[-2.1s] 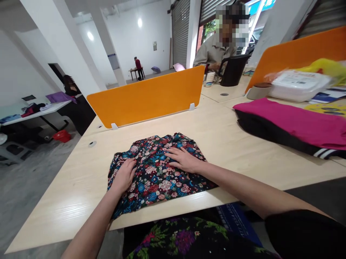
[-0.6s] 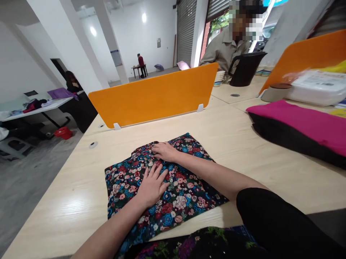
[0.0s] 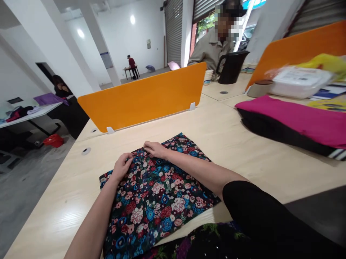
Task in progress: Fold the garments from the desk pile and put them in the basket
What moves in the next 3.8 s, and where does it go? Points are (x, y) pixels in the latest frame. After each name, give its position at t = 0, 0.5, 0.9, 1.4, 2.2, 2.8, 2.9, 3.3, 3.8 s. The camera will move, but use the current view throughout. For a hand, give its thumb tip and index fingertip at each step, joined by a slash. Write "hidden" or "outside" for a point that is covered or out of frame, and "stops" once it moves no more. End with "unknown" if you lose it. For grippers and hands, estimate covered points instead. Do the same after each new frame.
dark floral garment: (154, 193) (155, 190) (157, 189) (156, 188) (158, 188) (160, 186) (160, 188) (159, 189) (136, 212)
left hand: (133, 158)/(133, 160) (126, 165)/(128, 156) (126, 169)/(124, 167) (135, 164)/(133, 158) (150, 223)/(153, 201) (169, 175)/(167, 169) (172, 169)/(170, 169) (172, 169)/(170, 171) (115, 213)/(120, 201)
right hand: (145, 149)/(144, 150) (163, 146)/(157, 145) (166, 144)/(165, 141) (161, 150)/(159, 143) (191, 170)/(186, 157) (186, 173)/(185, 155) (191, 178)/(190, 160) (193, 170)/(189, 165) (121, 203)/(115, 199)

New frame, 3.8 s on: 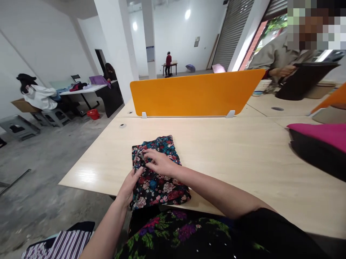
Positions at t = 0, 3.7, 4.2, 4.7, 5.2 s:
pink buttoned shirt: (324, 136) (324, 136) outside (336, 125) (237, 149)
right hand: (149, 165)/(145, 161) (329, 179)/(318, 175) outside (228, 146)/(225, 146) (193, 188)/(187, 182)

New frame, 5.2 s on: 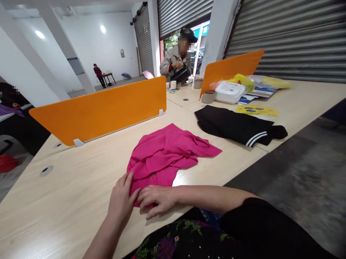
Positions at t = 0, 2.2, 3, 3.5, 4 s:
pink buttoned shirt: (165, 155) (125, 199) (134, 196) (137, 194) (144, 176)
right hand: (147, 216)/(141, 210) (173, 157)/(168, 148) (199, 157)/(198, 159) (139, 164)/(136, 162) (182, 146)/(185, 145)

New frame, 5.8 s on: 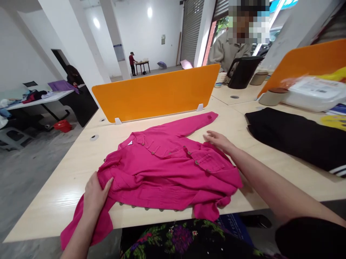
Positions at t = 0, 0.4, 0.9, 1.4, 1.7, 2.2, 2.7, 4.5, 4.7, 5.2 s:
pink buttoned shirt: (162, 169) (160, 171) (157, 171) (155, 170) (157, 165) (161, 161) (163, 164) (165, 180) (168, 192) (165, 216)
left hand: (112, 180)/(101, 172) (103, 159)/(98, 156) (124, 145)/(125, 140) (110, 160)/(112, 155) (109, 132)/(108, 129) (124, 170)/(118, 180) (122, 173)/(116, 175) (139, 174)/(138, 171) (116, 200)/(119, 184) (85, 201)/(87, 190)
right hand: (202, 141)/(200, 136) (185, 173)/(182, 172) (174, 157)/(172, 151) (168, 143)/(167, 138) (180, 113)/(179, 112) (197, 162)/(196, 162) (209, 186)/(204, 179) (194, 171)/(193, 167) (225, 183)/(213, 174) (234, 175)/(218, 161)

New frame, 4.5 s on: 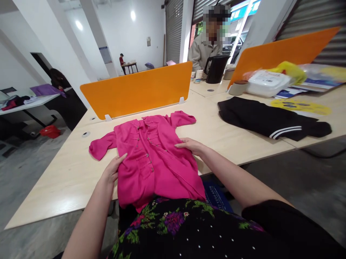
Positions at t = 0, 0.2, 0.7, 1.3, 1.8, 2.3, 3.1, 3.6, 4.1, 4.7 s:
pink buttoned shirt: (151, 158) (152, 163) (147, 173) (153, 168) (151, 162) (146, 153) (147, 154) (151, 151) (151, 154) (146, 151)
left hand: (129, 155)/(129, 155) (109, 173)/(111, 164) (84, 169)/(85, 164) (106, 169)/(103, 168) (108, 140)/(108, 141) (116, 125)/(111, 119) (124, 181)/(124, 187) (143, 190)/(142, 192) (119, 193)/(114, 192) (107, 199)/(105, 206)
right hand: (173, 148)/(174, 147) (192, 149)/(186, 146) (192, 137)/(184, 132) (188, 142)/(188, 137) (174, 122)/(174, 123) (161, 112)/(162, 106) (173, 160)/(175, 162) (166, 194)/(167, 191) (167, 200)/(162, 201) (159, 186)/(148, 175)

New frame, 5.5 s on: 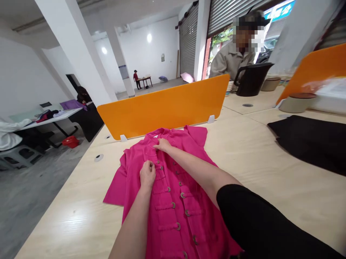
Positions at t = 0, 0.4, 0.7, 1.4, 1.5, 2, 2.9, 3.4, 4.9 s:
pink buttoned shirt: (170, 191) (171, 193) (171, 193) (167, 190) (167, 189) (171, 189) (173, 198) stops
left hand: (152, 166)/(153, 166) (118, 176)/(116, 174) (94, 164)/(96, 161) (110, 165)/(105, 163) (110, 165)/(106, 162) (156, 160)/(152, 152) (153, 155)/(147, 150) (158, 167)/(157, 159) (164, 160)/(159, 154)
right hand: (155, 146)/(156, 144) (153, 151)/(155, 147) (155, 153)/(155, 149) (155, 142)/(154, 141) (157, 139)/(155, 139) (164, 146)/(163, 145) (174, 156)/(173, 157) (187, 210)/(185, 205) (185, 242)/(176, 237)

